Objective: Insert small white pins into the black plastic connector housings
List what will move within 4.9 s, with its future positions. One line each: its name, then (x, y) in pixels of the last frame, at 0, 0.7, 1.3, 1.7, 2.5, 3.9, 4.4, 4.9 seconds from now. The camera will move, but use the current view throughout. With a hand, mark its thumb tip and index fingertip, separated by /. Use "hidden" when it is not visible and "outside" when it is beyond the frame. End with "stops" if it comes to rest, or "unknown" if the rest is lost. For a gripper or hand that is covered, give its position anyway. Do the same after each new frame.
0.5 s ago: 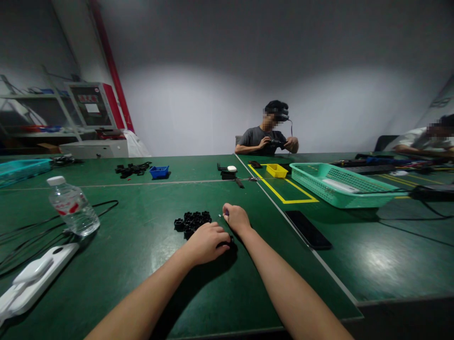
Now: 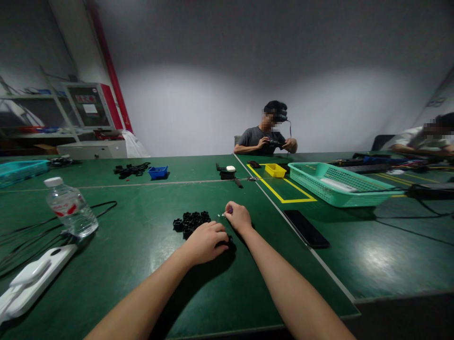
small white pin: hidden (224, 215) (212, 214) (212, 214) (212, 214) stops
left hand: (227, 249)/(227, 245) (227, 239)/(226, 240) (213, 219)/(214, 213) (216, 220)/(217, 217) (212, 217)/(213, 219) (208, 212)/(207, 211) stops
right hand: (227, 214)/(225, 212) (226, 214)/(226, 212) (212, 213)/(219, 211) (211, 218)/(219, 215) (211, 211)/(217, 212) (226, 196)/(225, 207) (228, 193)/(226, 206) (225, 196)/(223, 207)

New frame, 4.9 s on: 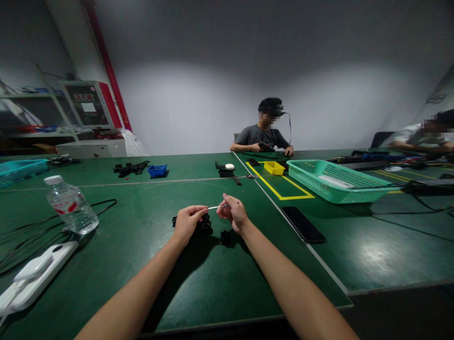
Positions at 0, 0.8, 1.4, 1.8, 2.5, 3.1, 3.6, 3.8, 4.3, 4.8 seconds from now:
left hand: (209, 210)/(208, 208) (205, 206)/(205, 203) stops
right hand: (223, 193)/(222, 204) (215, 202)/(220, 209) (211, 213)/(211, 210) (211, 213)/(209, 209) (212, 203)/(211, 207) (212, 205)/(212, 206) (211, 206)/(215, 209) (210, 208)/(213, 208) (208, 210)/(211, 209) (208, 211)/(211, 209)

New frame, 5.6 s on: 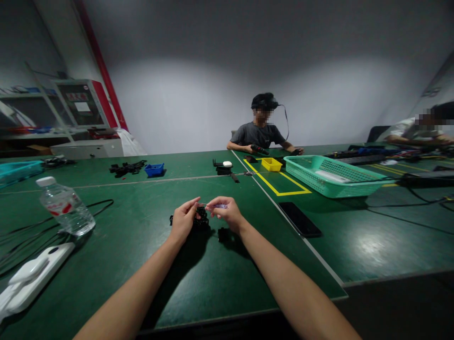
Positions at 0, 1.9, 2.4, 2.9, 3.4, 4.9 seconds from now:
purple-handled screwdriver: (219, 206) hidden (233, 211) (230, 214) (230, 216) (228, 219)
black plastic connector housing: (223, 234) (220, 231) (215, 222) (213, 221) stops
left hand: (200, 203)/(200, 197) (225, 239)/(225, 227) (218, 227)/(221, 218) stops

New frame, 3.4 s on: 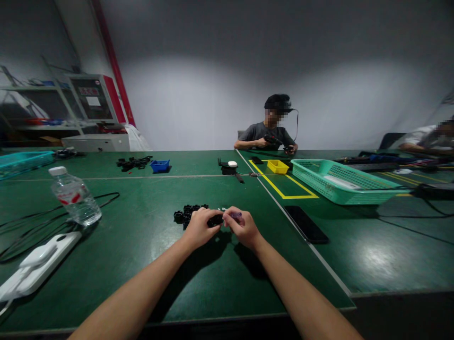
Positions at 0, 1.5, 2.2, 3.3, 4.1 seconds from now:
purple-handled screwdriver: (235, 216) (232, 219) (233, 218) (235, 218) (251, 206)
left hand: (220, 225)/(224, 217) (220, 225)/(224, 215) (220, 224)/(222, 218) (220, 226)/(224, 219) (219, 220)/(218, 209)
right hand: (224, 216)/(226, 224) (221, 220)/(224, 225) (223, 217)/(226, 227) (225, 217)/(228, 227) (248, 198)/(246, 207)

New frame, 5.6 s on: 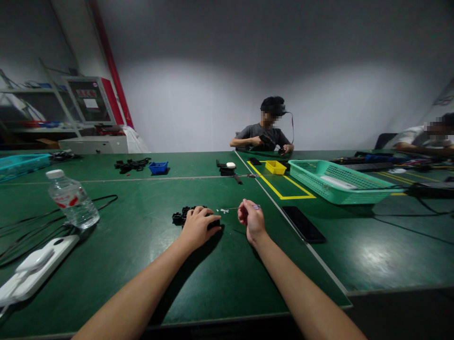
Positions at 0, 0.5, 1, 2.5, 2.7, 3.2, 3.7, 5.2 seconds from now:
left hand: (220, 228)/(221, 218) (219, 226)/(219, 220) (215, 228)/(216, 221) (212, 227)/(211, 221) (214, 221)/(211, 214) (208, 216)/(200, 208) (208, 217)/(201, 208) (194, 209)/(190, 213)

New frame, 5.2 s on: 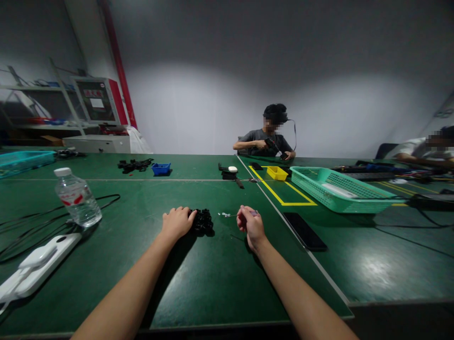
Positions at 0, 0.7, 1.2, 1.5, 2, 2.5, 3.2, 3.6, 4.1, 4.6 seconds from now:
purple-handled screwdriver: (250, 213) (250, 214) (250, 214) (252, 213) (244, 213) (233, 207) stops
black plastic connector housing: hidden hidden (188, 202) (205, 202) (225, 228) (228, 234) stops
left hand: (196, 211)/(191, 215) (197, 212)/(192, 216) (194, 208)/(189, 204) (208, 215)/(206, 205) (224, 232)/(225, 231) (228, 240)/(227, 238) (219, 225)/(217, 216) (215, 229)/(209, 211) stops
right hand: (240, 205)/(240, 216) (239, 205)/(239, 216) (240, 205)/(240, 215) (241, 205)/(242, 213) (236, 208)/(235, 212) (229, 205)/(226, 207) (230, 205)/(228, 208) (230, 205)/(227, 209) (229, 205)/(226, 208) (228, 209)/(228, 213)

